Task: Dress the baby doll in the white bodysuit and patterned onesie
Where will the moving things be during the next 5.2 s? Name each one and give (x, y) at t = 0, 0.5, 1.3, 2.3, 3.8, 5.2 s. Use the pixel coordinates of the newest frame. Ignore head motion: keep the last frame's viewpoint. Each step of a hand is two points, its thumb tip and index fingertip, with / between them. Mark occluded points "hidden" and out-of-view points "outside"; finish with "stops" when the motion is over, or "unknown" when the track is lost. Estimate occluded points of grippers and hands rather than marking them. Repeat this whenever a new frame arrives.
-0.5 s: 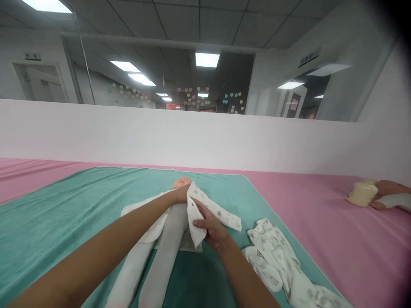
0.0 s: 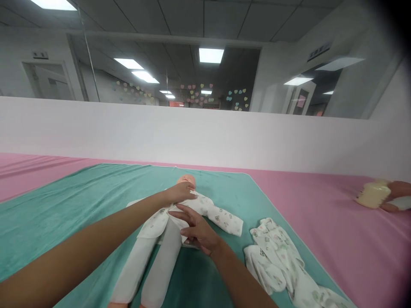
baby doll with white cloth body: (170, 229) (164, 234) (165, 235) (179, 222) (170, 224) (170, 224)
white patterned long-sleeved baby top: (183, 206) (180, 211) (177, 212) (184, 200) (175, 201) (182, 204)
left hand: (198, 193)/(196, 190) (191, 201)/(192, 192) (163, 198)/(162, 210) unknown
right hand: (182, 233)/(179, 207) (175, 239)/(168, 218) (195, 210)/(200, 225) (196, 201)/(201, 197) (180, 222)/(183, 203) (233, 209)/(239, 211)

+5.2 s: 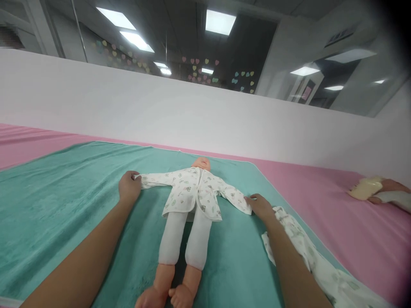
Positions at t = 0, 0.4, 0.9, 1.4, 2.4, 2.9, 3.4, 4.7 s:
white patterned long-sleeved baby top: (195, 190) (196, 190) (196, 189) (197, 187) (205, 187) (203, 187) (202, 188) (200, 191)
left hand: (139, 177)/(138, 175) (141, 178)/(141, 176) (142, 179)/(142, 173) (186, 190)/(175, 195) (209, 176)/(203, 177) (203, 166)/(200, 168) (206, 175)/(200, 178) (175, 208)/(171, 198)
right hand: (247, 197)/(251, 199) (254, 194)/(254, 190) (241, 190)/(241, 184) (209, 211)/(221, 220) (199, 211)/(200, 209) (199, 214)/(201, 212) (210, 215)/(213, 218) (227, 194)/(224, 206)

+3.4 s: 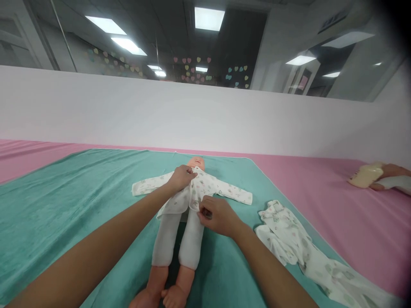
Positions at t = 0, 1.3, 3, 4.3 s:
white patterned baby pants: (302, 244) (302, 244) (305, 255) hidden
left hand: (197, 174)/(191, 178) (165, 209)/(163, 199) outside unknown
right hand: (201, 214)/(204, 217) (218, 192)/(217, 204) (280, 219)/(285, 223) unknown

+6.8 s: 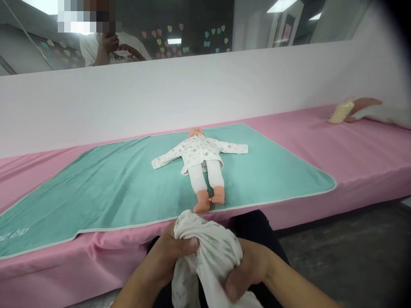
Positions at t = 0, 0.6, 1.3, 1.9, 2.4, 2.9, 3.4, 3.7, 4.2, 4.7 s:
white patterned baby pants: (207, 255) (216, 251) (215, 211) (220, 196) (215, 194) (201, 187) (197, 181) (202, 173) (194, 179) (192, 182)
left hand: (204, 252)/(214, 240) (209, 238)/(215, 228) (216, 200)/(221, 194) (222, 184)/(227, 174) (220, 176)/(216, 178) (192, 156)/(188, 163) (188, 159)/(189, 166) (196, 166)/(198, 168) (188, 155)/(189, 161) (189, 169)/(193, 171)

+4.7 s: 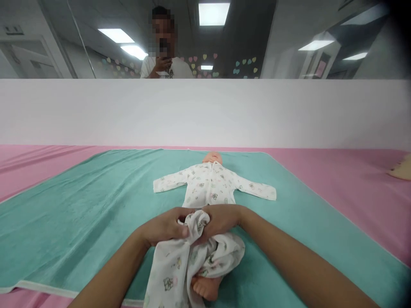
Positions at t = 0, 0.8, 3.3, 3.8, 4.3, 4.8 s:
white patterned baby pants: (193, 252) (191, 246) (205, 239) (204, 240) (204, 238) (208, 241)
left hand: (193, 231)/(198, 229) (195, 212)/(202, 201) (194, 207)/(199, 197) (199, 224)/(203, 222) (195, 224)/(198, 202) (189, 220)/(199, 199)
right hand: (198, 247)/(191, 237) (201, 221)/(191, 211) (196, 217)/(204, 226) (197, 213)/(200, 221) (196, 224)/(200, 228) (200, 235)/(193, 224)

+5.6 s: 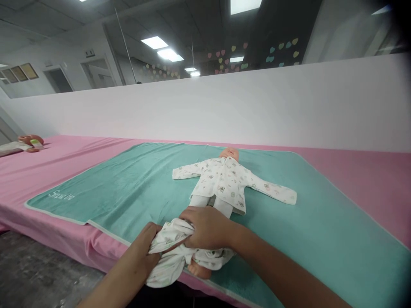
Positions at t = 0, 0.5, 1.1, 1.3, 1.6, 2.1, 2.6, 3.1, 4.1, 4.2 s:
baby doll with white cloth body: (213, 198) (213, 198) (213, 198) (213, 198) (213, 198) (213, 198) (213, 198) (213, 198) (215, 177) (215, 177)
white patterned long-sleeved baby top: (222, 178) (222, 178) (222, 178) (222, 178) (222, 178) (222, 178) (225, 172) (219, 168) (217, 163) (217, 163)
white patterned baby pants: (183, 251) (184, 247) (196, 238) (197, 233) stops
left hand: (165, 251)/(170, 243) (171, 248)/(182, 233) (181, 234)/(181, 214) (177, 226)/(177, 211) (175, 220)/(182, 209) (176, 215)/(176, 219) (211, 188)/(212, 173) (185, 168)/(185, 168) (209, 186)/(211, 169) (208, 186)/(212, 170)
right hand: (184, 246)/(185, 230) (189, 234)/(191, 230) (196, 231)/(183, 208) (195, 230)/(183, 208) (192, 221)/(189, 207) (202, 201)/(201, 200) (218, 192)/(212, 191) (240, 173)/(242, 182) (236, 177)/(237, 167) (236, 177)/(237, 168)

